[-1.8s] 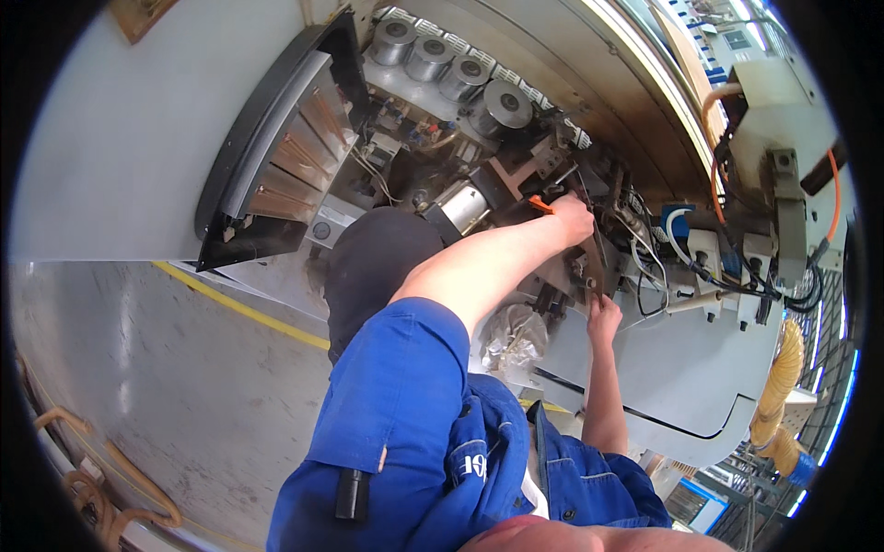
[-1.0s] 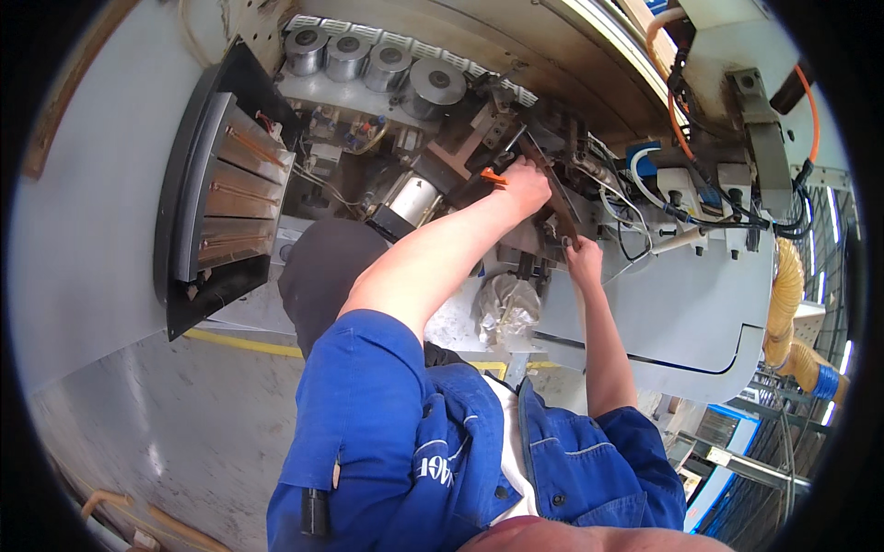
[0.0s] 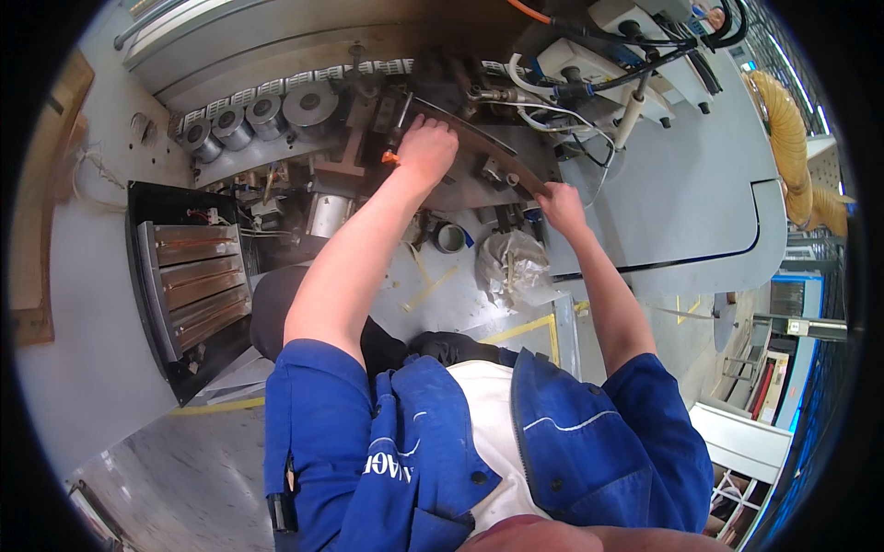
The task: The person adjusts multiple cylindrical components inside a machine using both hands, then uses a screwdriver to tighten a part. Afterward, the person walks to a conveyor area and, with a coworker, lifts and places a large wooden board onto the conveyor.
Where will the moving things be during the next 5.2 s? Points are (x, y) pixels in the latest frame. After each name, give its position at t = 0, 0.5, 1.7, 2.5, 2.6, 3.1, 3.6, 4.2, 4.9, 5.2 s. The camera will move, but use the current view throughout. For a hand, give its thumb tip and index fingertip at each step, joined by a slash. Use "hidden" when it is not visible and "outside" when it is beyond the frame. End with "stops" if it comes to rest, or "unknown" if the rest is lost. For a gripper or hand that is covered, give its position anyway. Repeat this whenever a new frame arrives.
left hand: (445, 143)/(444, 141) (455, 146)/(449, 146) (474, 143)/(471, 144) stops
right hand: (537, 195)/(542, 192) (534, 191)/(540, 190) (537, 175)/(536, 168) (541, 184)/(544, 176) (541, 183)/(545, 176) (539, 177)/(543, 172) (540, 178)/(542, 170) (541, 178)/(545, 171) (539, 179)/(544, 172) (534, 176)/(543, 172)

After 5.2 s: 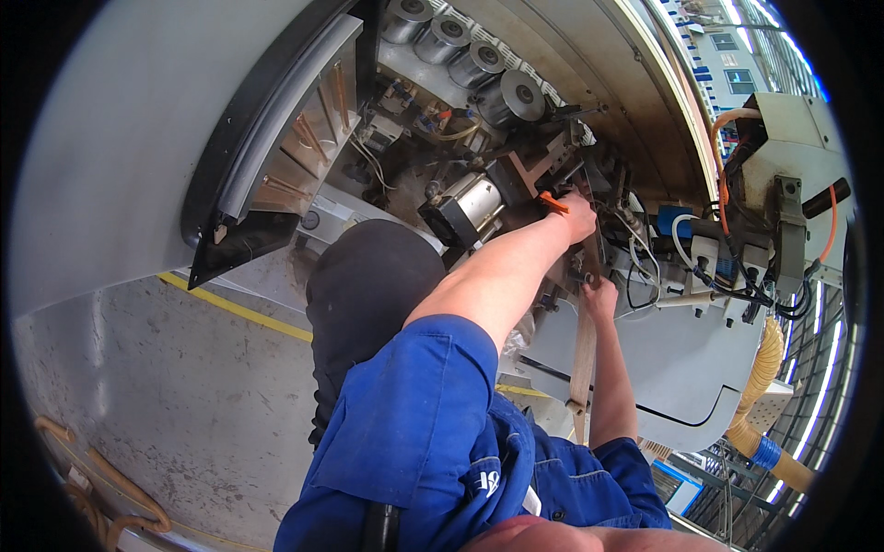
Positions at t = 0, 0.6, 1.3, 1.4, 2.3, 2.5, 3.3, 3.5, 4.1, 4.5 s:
brown wood-grain edge banding strip: (593, 255) (593, 256) (592, 257) (593, 256) (594, 258) (595, 259) (592, 257) (589, 253) (579, 300) (579, 300)
left hand: (578, 227)/(571, 225) (578, 227)/(572, 225) (577, 227)/(571, 225) (578, 227)/(572, 224) (579, 229)/(576, 225) (579, 229)/(576, 224) (578, 227)/(574, 222) (575, 227)/(574, 221) (511, 204)/(496, 193) (334, 243)/(325, 242)
right hand: (582, 278)/(589, 280) (582, 281)/(589, 280) (582, 284)/(589, 282) (581, 285)/(589, 283) (584, 287)/(590, 282) (584, 286)/(591, 282) (583, 282)/(590, 280) (581, 284)/(591, 276) (451, 358)/(451, 355) (452, 348)/(451, 342)

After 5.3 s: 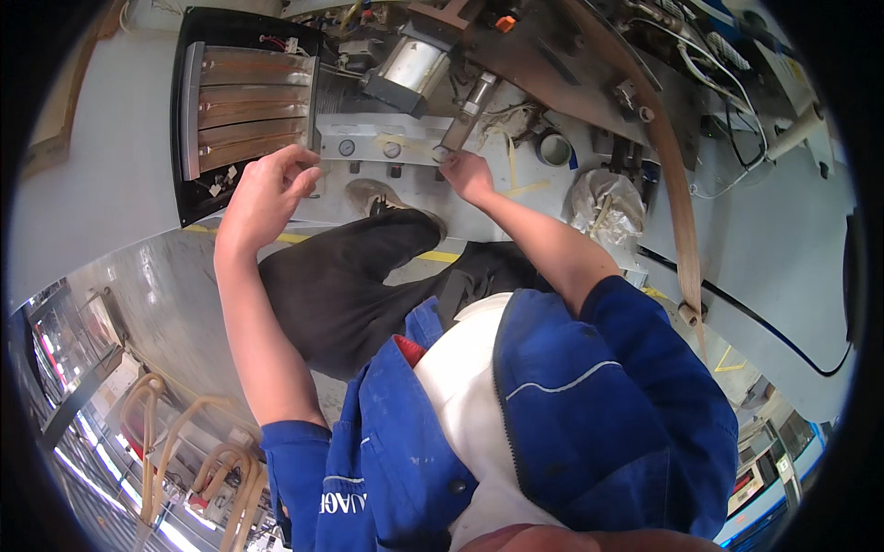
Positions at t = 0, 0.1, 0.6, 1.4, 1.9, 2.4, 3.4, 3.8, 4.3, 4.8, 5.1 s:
left hand: (316, 172)/(313, 166) (316, 178)/(311, 171) (312, 185)/(306, 173) (400, 103)/(389, 104) (418, 87)/(405, 89) (419, 99)/(407, 97) (413, 114)/(404, 112) (414, 114)/(405, 112) (411, 118)/(407, 112) (427, 118)/(419, 109) (391, 128)/(382, 120)
right hand: (443, 167)/(447, 163) (433, 161)/(439, 156) (431, 160)/(433, 162) (533, 233)/(533, 237) (535, 231)/(534, 233) (534, 228)/(532, 234) (538, 224)/(538, 232) (534, 235)/(536, 236) (532, 232)/(529, 232) (541, 229)/(546, 236) (553, 222)/(554, 222)

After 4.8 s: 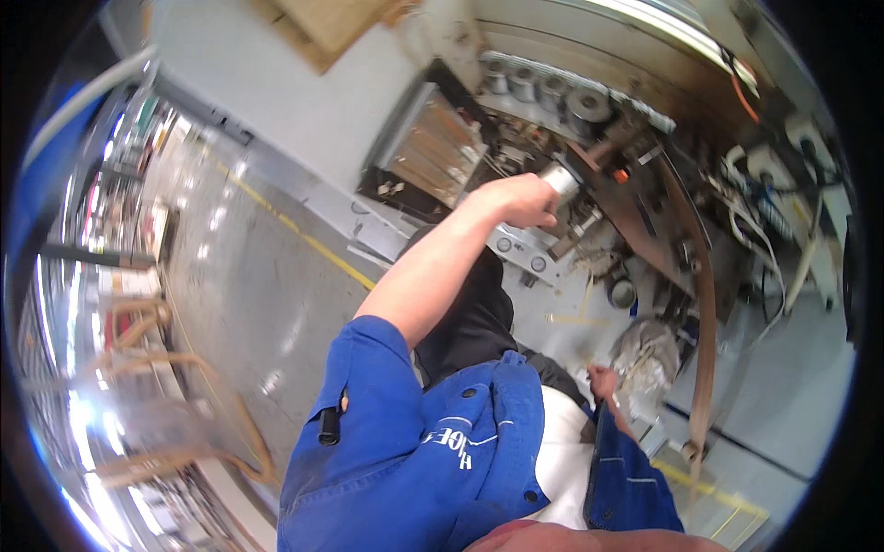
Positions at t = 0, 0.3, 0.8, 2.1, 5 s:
left hand: (548, 225)/(544, 218) (522, 222)/(516, 214) (448, 309)/(447, 306) (464, 440)/(468, 437) unknown
right hand: (587, 363)/(588, 372) (599, 362)/(600, 363) (598, 324)/(602, 335) (515, 526)/(516, 519) outside

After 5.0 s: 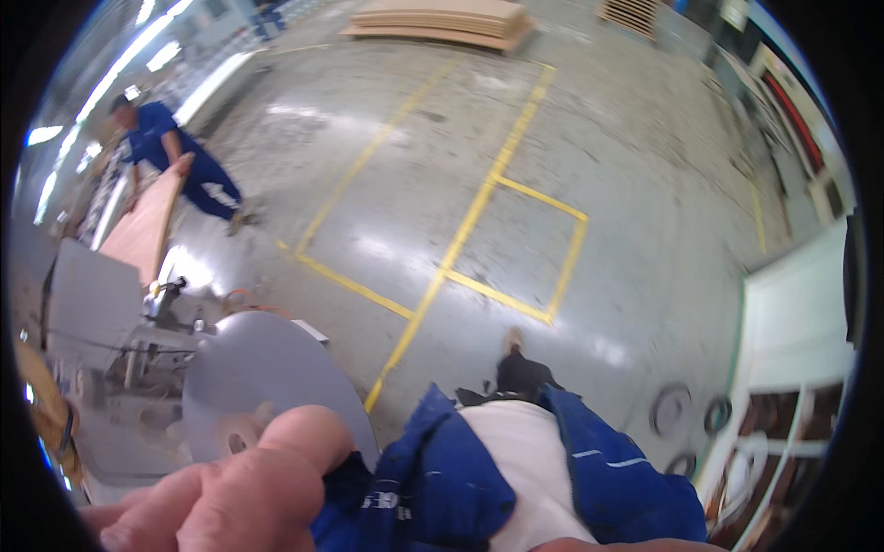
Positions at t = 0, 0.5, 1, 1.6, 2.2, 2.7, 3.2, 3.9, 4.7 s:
right hand: (572, 419)/(574, 421) (531, 172)/(531, 177) (486, 190)/(490, 194) (362, 96)/(364, 100) (346, 102)/(349, 104) (294, 88)/(296, 90) (252, 98)/(255, 99) (197, 127)/(199, 127) (166, 173)/(168, 172)

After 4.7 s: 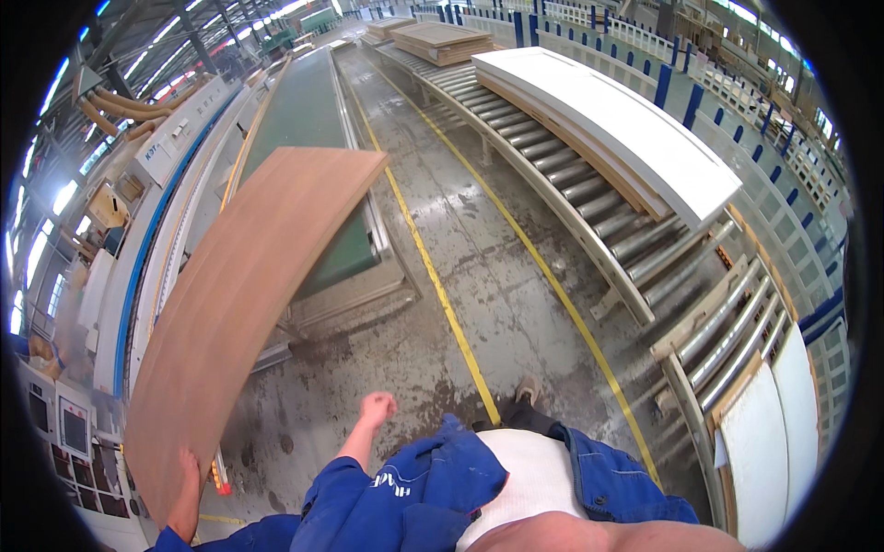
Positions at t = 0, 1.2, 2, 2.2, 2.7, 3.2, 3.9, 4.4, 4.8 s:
large wooden board: (232, 297) (267, 265) (274, 274) (279, 277) (275, 273) (273, 269) (278, 267) (302, 264) (298, 256)
left hand: (388, 398)/(393, 398) (359, 195)/(375, 217) (372, 195)/(379, 210) (376, 198)/(384, 214) (382, 195)/(394, 207) (381, 194)/(395, 205) (380, 191)/(393, 202) (379, 184)/(393, 202) (389, 178)/(380, 191)
right hand: (586, 456)/(587, 460) (547, 224)/(549, 227) (455, 151)/(458, 155) (434, 148)/(436, 152) (416, 148)/(418, 150) stops

